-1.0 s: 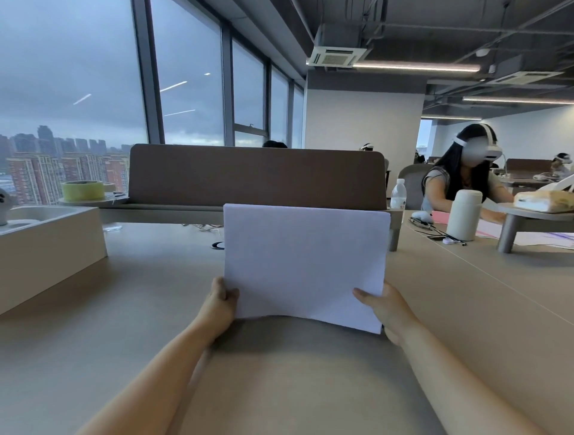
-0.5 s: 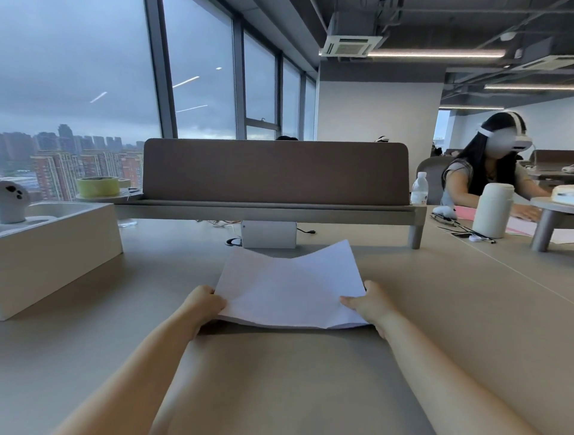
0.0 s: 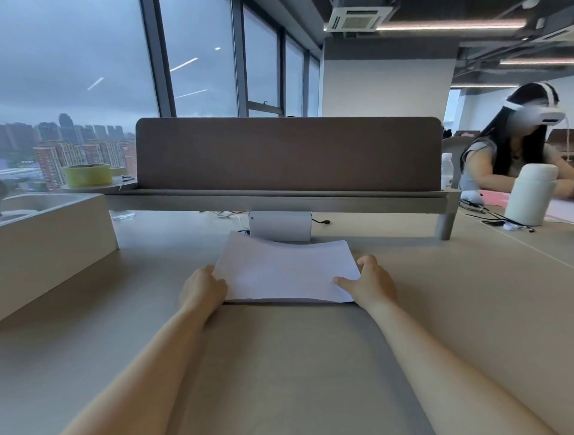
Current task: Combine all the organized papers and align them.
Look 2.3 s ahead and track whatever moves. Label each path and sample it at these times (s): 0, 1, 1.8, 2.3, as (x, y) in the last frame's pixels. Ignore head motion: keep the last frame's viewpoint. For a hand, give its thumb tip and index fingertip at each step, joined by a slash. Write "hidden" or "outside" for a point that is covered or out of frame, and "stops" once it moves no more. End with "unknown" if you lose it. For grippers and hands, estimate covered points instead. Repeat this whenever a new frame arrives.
stack of pale lavender paper: (286, 272) (282, 262) stops
left hand: (217, 282)/(219, 271) (217, 267)/(216, 263) (213, 286)/(208, 281) (210, 289)/(204, 283)
right hand: (335, 276)/(360, 266) (329, 260)/(345, 257) (348, 292)/(353, 283) (349, 291)/(353, 283)

